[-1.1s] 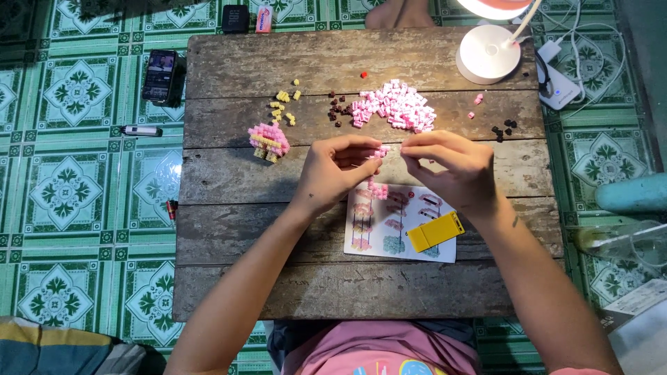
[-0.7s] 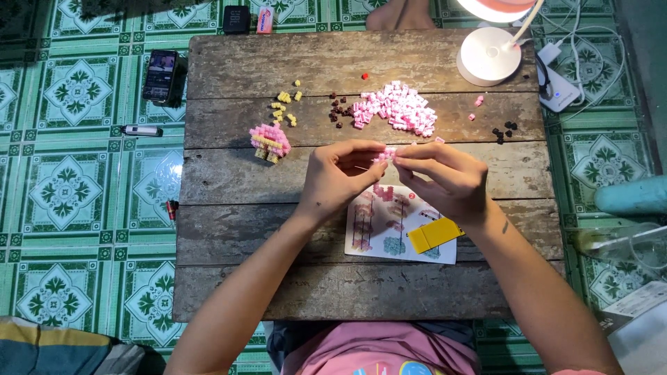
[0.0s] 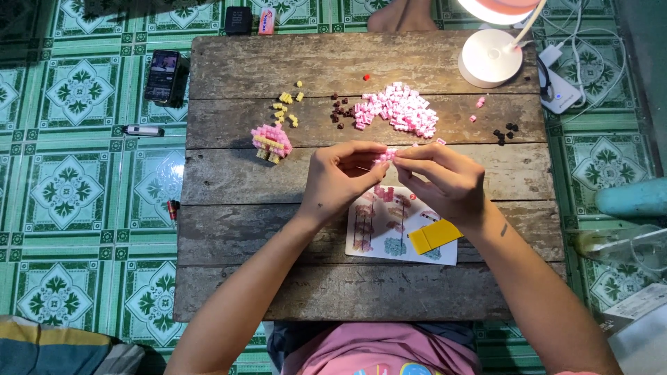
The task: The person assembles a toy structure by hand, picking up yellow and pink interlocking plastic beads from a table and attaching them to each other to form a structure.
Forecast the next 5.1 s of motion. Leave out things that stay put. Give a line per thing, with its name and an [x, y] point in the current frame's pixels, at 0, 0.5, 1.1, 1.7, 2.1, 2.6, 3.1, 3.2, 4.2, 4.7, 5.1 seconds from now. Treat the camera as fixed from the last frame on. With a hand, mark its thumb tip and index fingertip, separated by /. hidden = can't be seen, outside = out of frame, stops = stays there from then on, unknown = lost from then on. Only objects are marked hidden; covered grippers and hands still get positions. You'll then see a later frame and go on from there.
left hand: [387, 166]/[383, 144] [389, 168]/[385, 147] [390, 166]/[384, 148] [389, 166]/[384, 149] [386, 165]/[384, 147] [387, 166]/[384, 146] [386, 169]/[391, 150] [386, 169]/[392, 150] [362, 164]/[373, 156] [363, 162]/[370, 159] [366, 172]/[369, 163]
right hand: [396, 163]/[397, 162] [398, 163]/[395, 161] [396, 159]/[394, 158] [397, 158]/[395, 159] [394, 164]/[394, 158] [396, 160]/[395, 154] [396, 165]/[395, 143] [396, 163]/[393, 146] [470, 118]/[467, 118] [403, 164]/[400, 159] [404, 172]/[398, 164]

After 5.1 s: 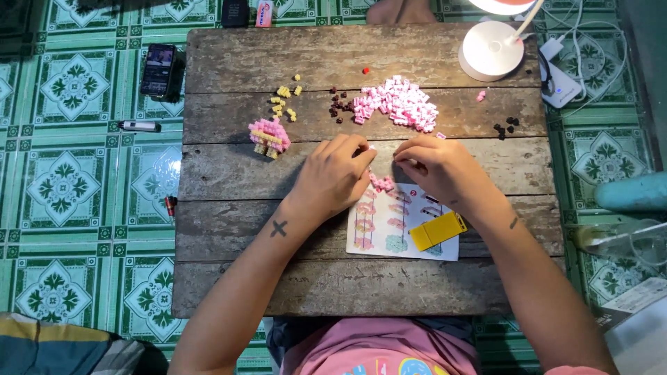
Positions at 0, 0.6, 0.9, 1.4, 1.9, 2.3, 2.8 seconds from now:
flat pink bead cluster: [381, 183] [380, 172] [379, 173] [378, 172] [376, 171] [375, 170] [381, 177]
left hand: [365, 168]/[368, 159] [370, 172]/[371, 168] [371, 171]/[373, 167] [370, 171]/[373, 167] [372, 170]/[373, 167] [368, 174]/[358, 178] [353, 154]/[361, 148]
right hand: [404, 168]/[398, 160] [389, 165]/[390, 160] [386, 163]/[386, 160] [386, 165]/[385, 162] [386, 166]/[386, 161] [395, 163]/[387, 153] [390, 175]/[383, 156]

